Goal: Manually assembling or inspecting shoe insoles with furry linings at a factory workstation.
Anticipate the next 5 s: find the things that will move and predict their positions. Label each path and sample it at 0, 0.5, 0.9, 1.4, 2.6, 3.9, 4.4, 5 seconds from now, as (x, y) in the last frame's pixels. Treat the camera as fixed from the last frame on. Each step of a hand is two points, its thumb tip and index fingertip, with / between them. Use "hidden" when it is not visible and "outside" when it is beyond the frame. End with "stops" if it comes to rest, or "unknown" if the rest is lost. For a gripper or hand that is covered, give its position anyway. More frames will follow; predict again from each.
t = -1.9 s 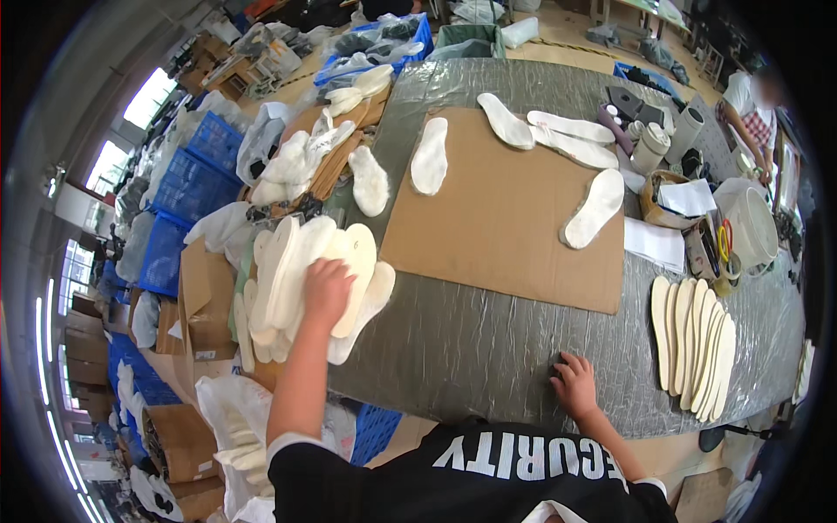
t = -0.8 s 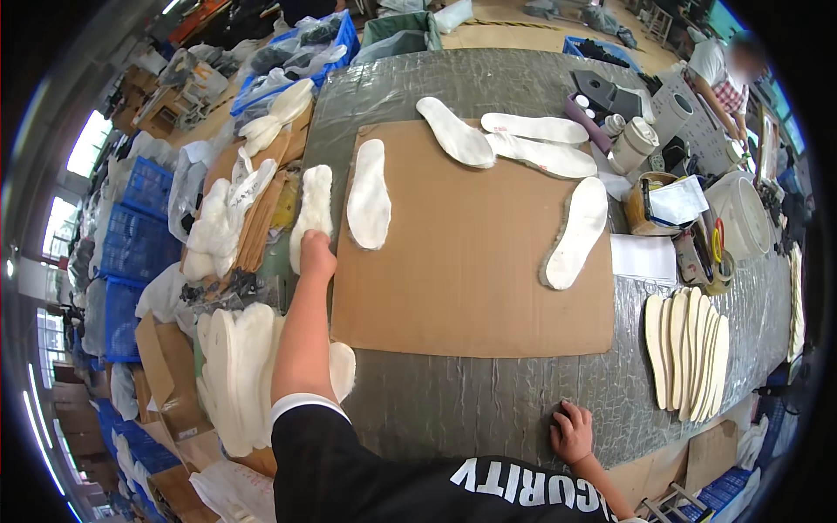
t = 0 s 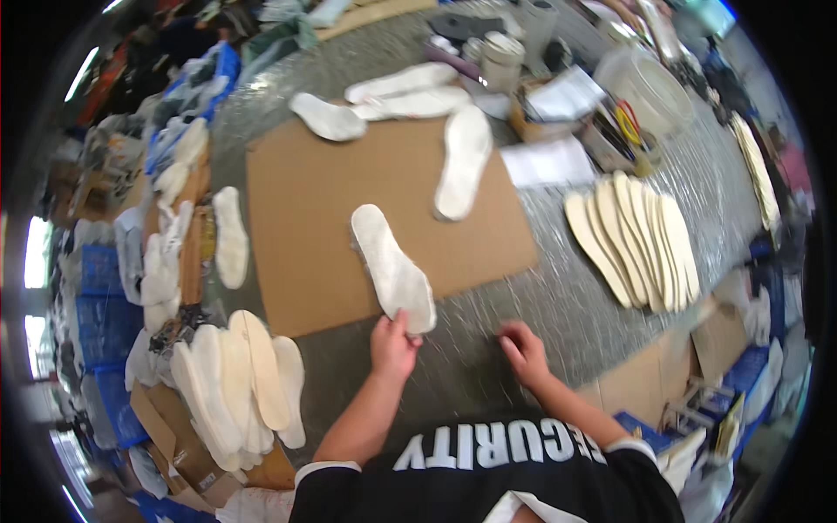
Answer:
white fur insole lining: (392, 268) (564, 340) (613, 339) (613, 339) (574, 339) (573, 338) (573, 336) (528, 315)
cream foam insole marked 6: hidden hidden (676, 241) (671, 232) (534, 341) stops
left hand: (399, 311)/(402, 310) (477, 351)/(473, 345) (492, 369)/(490, 365) (641, 321)/(659, 301) (498, 373)/(508, 335) (492, 361)/(512, 327) (491, 363)/(512, 327) (487, 347)/(493, 330)
right hand: (499, 345)/(500, 334) (573, 337)/(569, 331) (682, 290)/(690, 277) (676, 272)/(669, 266) (564, 362)/(553, 348) (563, 361)/(550, 347) (563, 365)/(555, 350) (533, 391)/(540, 335)

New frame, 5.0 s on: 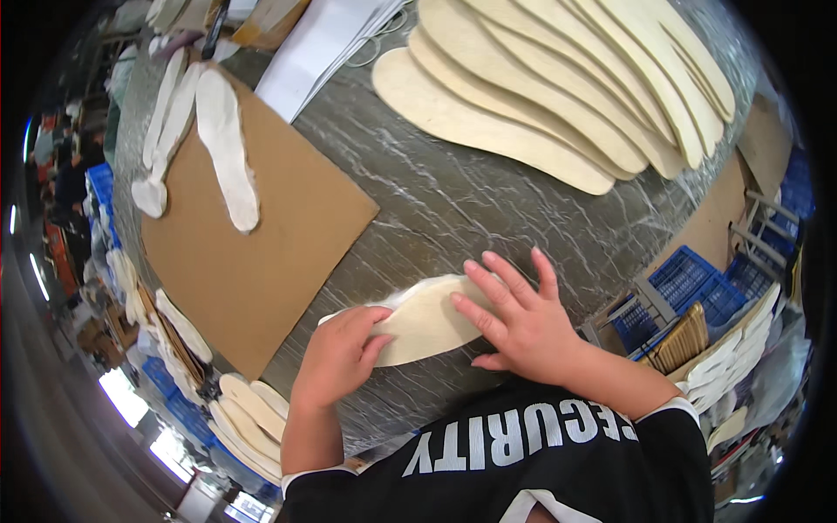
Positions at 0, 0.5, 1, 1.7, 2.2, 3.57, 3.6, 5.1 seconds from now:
white fur insole lining: (408, 292) (413, 306) (421, 302) (389, 316) (396, 311) (422, 315) (423, 315) (483, 358)
cream foam insole marked 6: (429, 322) (446, 327) (449, 326) (460, 311) (465, 302) (458, 305) (459, 304) (480, 334)
left hand: (388, 340)/(386, 316) (383, 340)/(377, 324) (362, 341)/(358, 334) (385, 334)/(393, 334) (393, 330)/(394, 328) (391, 334)/(390, 324) (392, 333)/(392, 326) (436, 382)/(427, 379)
right hand: (487, 364)/(453, 300) (481, 364)/(435, 300) (486, 350)/(449, 290) (405, 325)/(398, 319) (411, 311)/(408, 303) (403, 317)/(406, 307) (402, 319)/(406, 308) (462, 374)/(468, 351)

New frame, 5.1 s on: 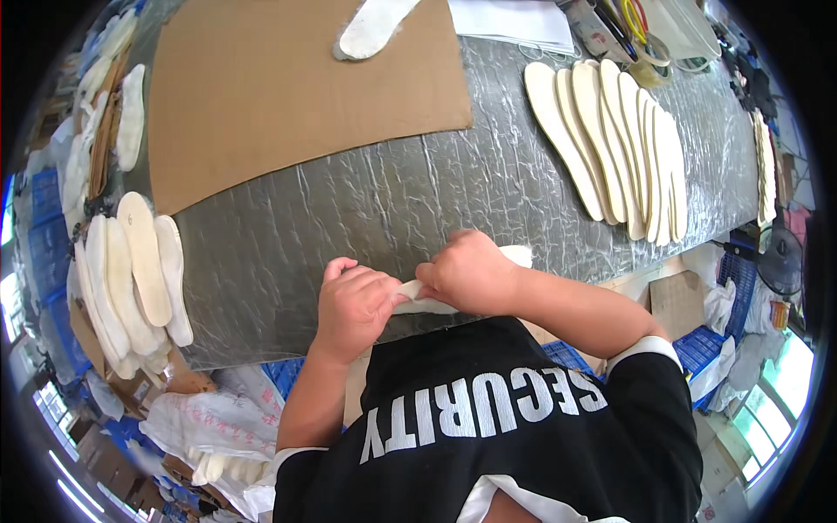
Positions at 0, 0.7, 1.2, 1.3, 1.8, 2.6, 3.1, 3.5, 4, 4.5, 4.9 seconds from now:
white fur insole lining: (442, 301) (427, 256) (250, 240) (159, 262) (142, 265) stops
cream foam insole marked 6: (445, 281) (427, 262) (252, 246) (163, 266) (145, 267) stops
white fur insole lining: (377, 22) (377, 22) (377, 22) (377, 22) (387, 2) (376, 244) (379, 250) (379, 250) (429, 228) (437, 227) (442, 228)
cream foam insole marked 6: hidden hidden hidden hidden (675, 175) (683, 181) (731, 154) (333, 191) (398, 247) stops
left hand: (401, 299)/(395, 291) (387, 274)/(369, 259) (218, 302)/(215, 298) (146, 325)/(139, 322) (356, 66)/(356, 65) (297, 307)/(301, 307) (440, 232)/(452, 191) (368, 286)/(362, 189) (377, 318)/(345, 269) (386, 314)/(351, 265) (387, 312)/(352, 264)
right hand: (425, 303)/(438, 286) (413, 304)/(398, 241) (558, 192)/(543, 173) (547, 198)/(537, 185) (495, 252)/(492, 244) (655, 239)/(655, 221) (695, 231)/(705, 210) (468, 279)/(465, 242) (454, 246)/(424, 222) (451, 234)/(430, 219) (459, 232)/(440, 206)

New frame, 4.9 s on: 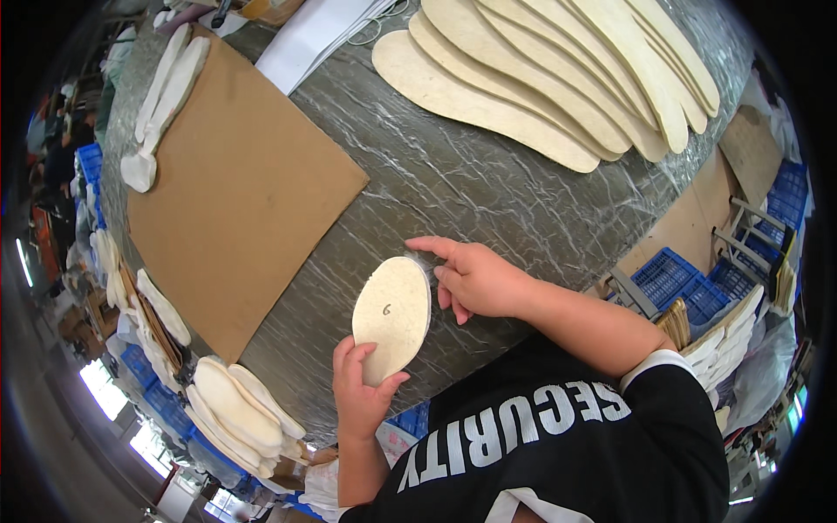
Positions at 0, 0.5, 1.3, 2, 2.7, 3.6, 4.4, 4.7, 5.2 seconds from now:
white fur insole lining: (424, 277) (426, 275) (426, 273) (367, 304) (380, 308) (384, 306) (369, 311) stops
cream foam insole marked 6: (391, 319) (394, 317) (396, 313) (369, 333) (321, 339) (312, 357) (270, 400) (271, 399) (279, 405)
left hand: (413, 378)/(368, 348) (414, 374)/(370, 346) (410, 368)/(373, 338) (410, 371)/(368, 338) (370, 355)/(363, 352) (348, 366)/(345, 359) (358, 363)/(362, 362) (356, 363)/(361, 362) (352, 363)/(342, 360)
right hand: (441, 274)/(414, 252) (439, 272)/(411, 260) (441, 273)/(413, 258) (448, 338)/(367, 299) (444, 341)/(390, 298) (404, 368)/(360, 358) (405, 356)/(355, 347) (402, 351)/(354, 343) (408, 351)/(345, 341)

